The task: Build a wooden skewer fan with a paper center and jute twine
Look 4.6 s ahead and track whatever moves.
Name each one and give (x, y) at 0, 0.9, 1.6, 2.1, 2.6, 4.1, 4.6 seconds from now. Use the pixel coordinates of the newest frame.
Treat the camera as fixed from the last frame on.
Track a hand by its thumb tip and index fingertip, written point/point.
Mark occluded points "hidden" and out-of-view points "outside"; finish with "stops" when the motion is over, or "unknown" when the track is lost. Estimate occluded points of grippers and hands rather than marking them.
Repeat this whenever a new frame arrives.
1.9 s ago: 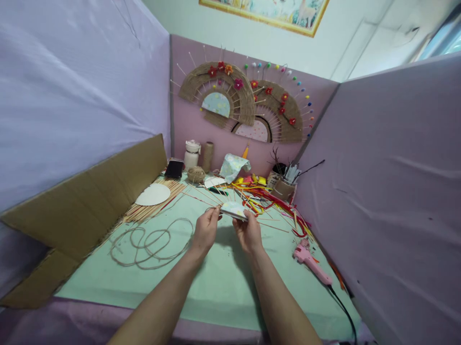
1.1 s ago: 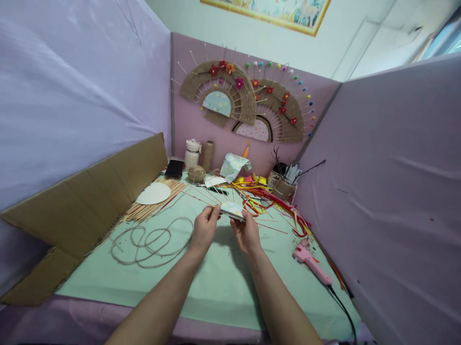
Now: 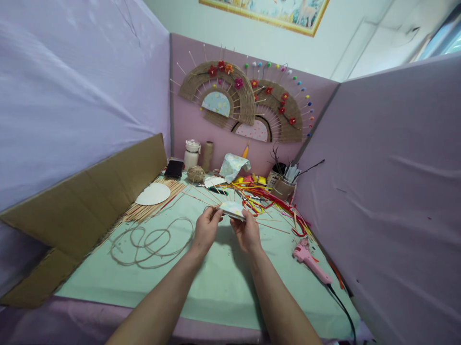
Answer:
wooden skewer fan with pale blue semicircular center: (232, 210) (232, 208) (207, 208) (201, 227) (180, 250) (190, 212) (195, 221)
loose length of jute twine: (150, 243) (150, 243) (150, 243) (150, 243) (150, 243) (233, 216) (209, 209)
left hand: (223, 208)/(223, 211) (209, 201)/(221, 203) (203, 200)/(214, 197) (208, 222)/(212, 216) (186, 243)/(203, 234) (195, 203)/(191, 199) (200, 211)/(193, 203)
right hand: (242, 208)/(241, 208) (243, 206)/(242, 206) (223, 220)/(221, 211) unknown

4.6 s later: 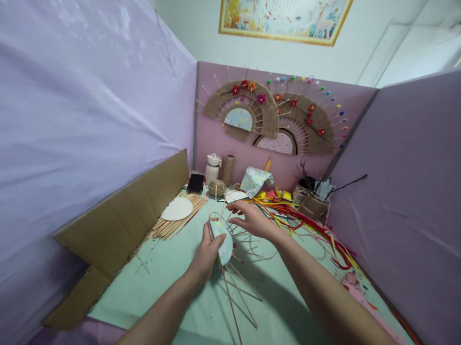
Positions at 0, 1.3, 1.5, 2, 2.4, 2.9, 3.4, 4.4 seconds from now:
wooden skewer fan with pale blue semicircular center: (223, 242) (223, 244) (225, 247) (234, 257) (236, 260) (234, 257) (232, 260) (246, 230)
loose length of jute twine: (256, 244) (244, 228) (260, 237) (249, 237) (245, 241) (264, 242) (270, 242) (344, 261)
pink hot glue gun: (354, 289) (354, 289) (354, 289) (354, 289) (354, 289) (354, 289) (354, 289) (382, 269)
left hand: (228, 232)/(219, 221) (224, 229)/(221, 222) (226, 233)/(223, 226) (236, 250)/(234, 232) (238, 252)/(236, 235) (238, 250)/(234, 237) (235, 245)/(234, 238) (250, 222)/(244, 209)
right hand: (229, 221)/(225, 211) (255, 228)/(254, 222) (266, 214)/(266, 212) (251, 207)/(248, 207) (254, 210)/(248, 213) (290, 220)/(289, 222) (323, 233)/(324, 230) (379, 275)/(368, 264)

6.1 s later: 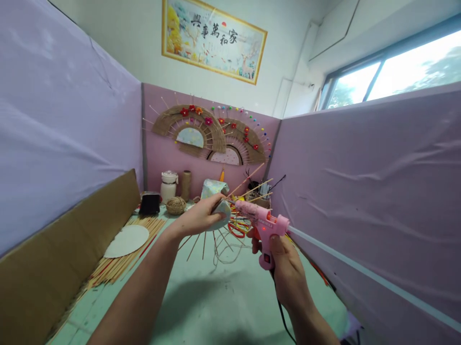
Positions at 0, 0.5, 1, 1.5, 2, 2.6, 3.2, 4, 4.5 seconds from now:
wooden skewer fan with pale blue semicircular center: (221, 214) (225, 218) (226, 220) (226, 220) (227, 221) (227, 221) (226, 221) (213, 209) (212, 210)
loose length of jute twine: (227, 249) (230, 250) (229, 251) (229, 250) (229, 250) (229, 249) (229, 250) (237, 243) (239, 244)
pink hot glue gun: (265, 225) (267, 225) (267, 225) (267, 225) (268, 226) (269, 226) (269, 226) (306, 232) (284, 265)
left hand: (223, 215)/(228, 208) (228, 218)/(231, 211) (229, 220)/(233, 212) (228, 221)/(232, 214) (229, 222)/(234, 214) (228, 222)/(233, 215) (227, 222)/(232, 215) (219, 203)/(217, 195) (219, 205)/(217, 194)
right hand: (272, 233)/(251, 234) (273, 232)/(254, 237) (273, 232)/(253, 238) (274, 233)/(255, 239) (274, 233)/(257, 240) (275, 233)/(258, 243) (275, 232)/(259, 245) (302, 236)/(295, 236) (277, 243)/(272, 240)

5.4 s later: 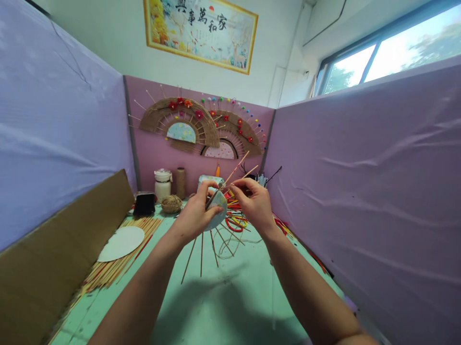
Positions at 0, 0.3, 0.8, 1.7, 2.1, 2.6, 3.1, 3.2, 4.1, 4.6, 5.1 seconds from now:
wooden skewer fan with pale blue semicircular center: (216, 208) (217, 209) (215, 206) (216, 206) (216, 206) (215, 203) (215, 203) (215, 203) (211, 198) (203, 193) (213, 198)
left hand: (221, 208)/(219, 188) (221, 207)/(220, 189) (220, 203)/(219, 185) (219, 203)/(218, 185) (219, 203)/(218, 184) (219, 201)/(217, 184) (219, 200)/(217, 183) (218, 200)/(217, 182) (214, 194)/(204, 173) (207, 187)/(202, 179) (215, 193)/(209, 183)
right hand: (231, 186)/(230, 188) (232, 188)/(231, 191) (229, 193)/(225, 196) (224, 187)/(220, 185) (221, 186)/(220, 186) (229, 184)/(224, 179) (228, 188)/(223, 177) (227, 189)/(222, 179) (234, 189)/(234, 177) (245, 219)/(244, 227) (253, 217)/(257, 210)

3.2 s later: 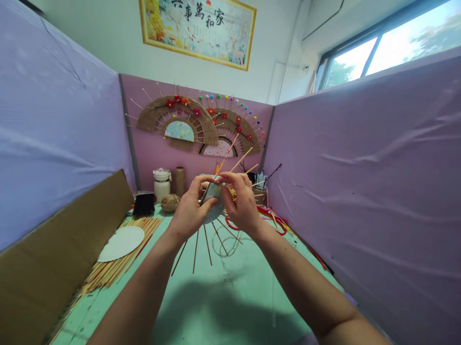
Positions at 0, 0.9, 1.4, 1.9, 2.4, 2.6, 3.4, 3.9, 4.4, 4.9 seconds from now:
wooden skewer fan with pale blue semicircular center: (213, 202) (209, 197) (201, 192) (211, 197) (192, 193) (184, 193) (179, 191) (210, 191) (218, 199) (218, 194)
loose length of jute twine: (227, 241) (227, 241) (227, 240) (228, 240) (231, 234) (226, 243) (227, 242) (219, 240) stops
left hand: (216, 199)/(215, 181) (212, 192)/(201, 172) (205, 186)/(200, 178) (213, 192)/(207, 182) (193, 186)/(186, 174) (184, 185)/(177, 173) (183, 186)/(177, 174) (215, 195)/(215, 185) (222, 201)/(228, 192) (223, 197)/(225, 187)
right hand: (225, 188)/(220, 177) (232, 187)/(232, 175) (244, 218)/(243, 225) (252, 216)/(257, 209) (219, 250)/(219, 228) (221, 238)/(219, 243) (245, 223)/(239, 229) (222, 235)/(219, 215) (218, 222)/(218, 198) (220, 222)/(224, 194)

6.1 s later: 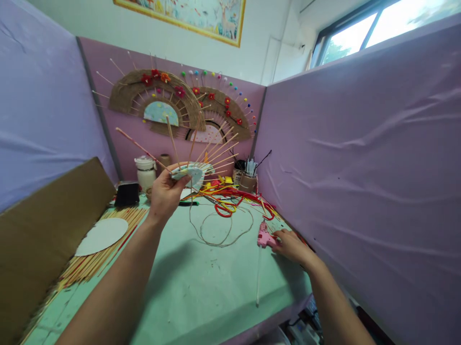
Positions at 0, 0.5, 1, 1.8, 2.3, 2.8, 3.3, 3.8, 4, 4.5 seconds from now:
wooden skewer fan with pale blue semicircular center: (191, 174) (189, 175) (195, 178) (203, 183) stops
pink hot glue gun: (267, 239) (263, 236) (257, 211) (232, 202) (232, 203) (234, 202) (235, 201) (240, 199) (241, 199) (244, 198)
left hand: (193, 175)/(188, 164) (191, 175)/(186, 165) (200, 181)/(197, 170) (208, 186)/(209, 175) stops
right hand: (273, 246)/(272, 238) (266, 238)/(267, 238) (257, 217)/(243, 223) (233, 209)/(221, 218) (234, 209)/(223, 218) (235, 207)/(225, 220) (236, 207)/(227, 221) (240, 206)/(231, 219) (241, 205)/(233, 219) (243, 203)/(235, 218)

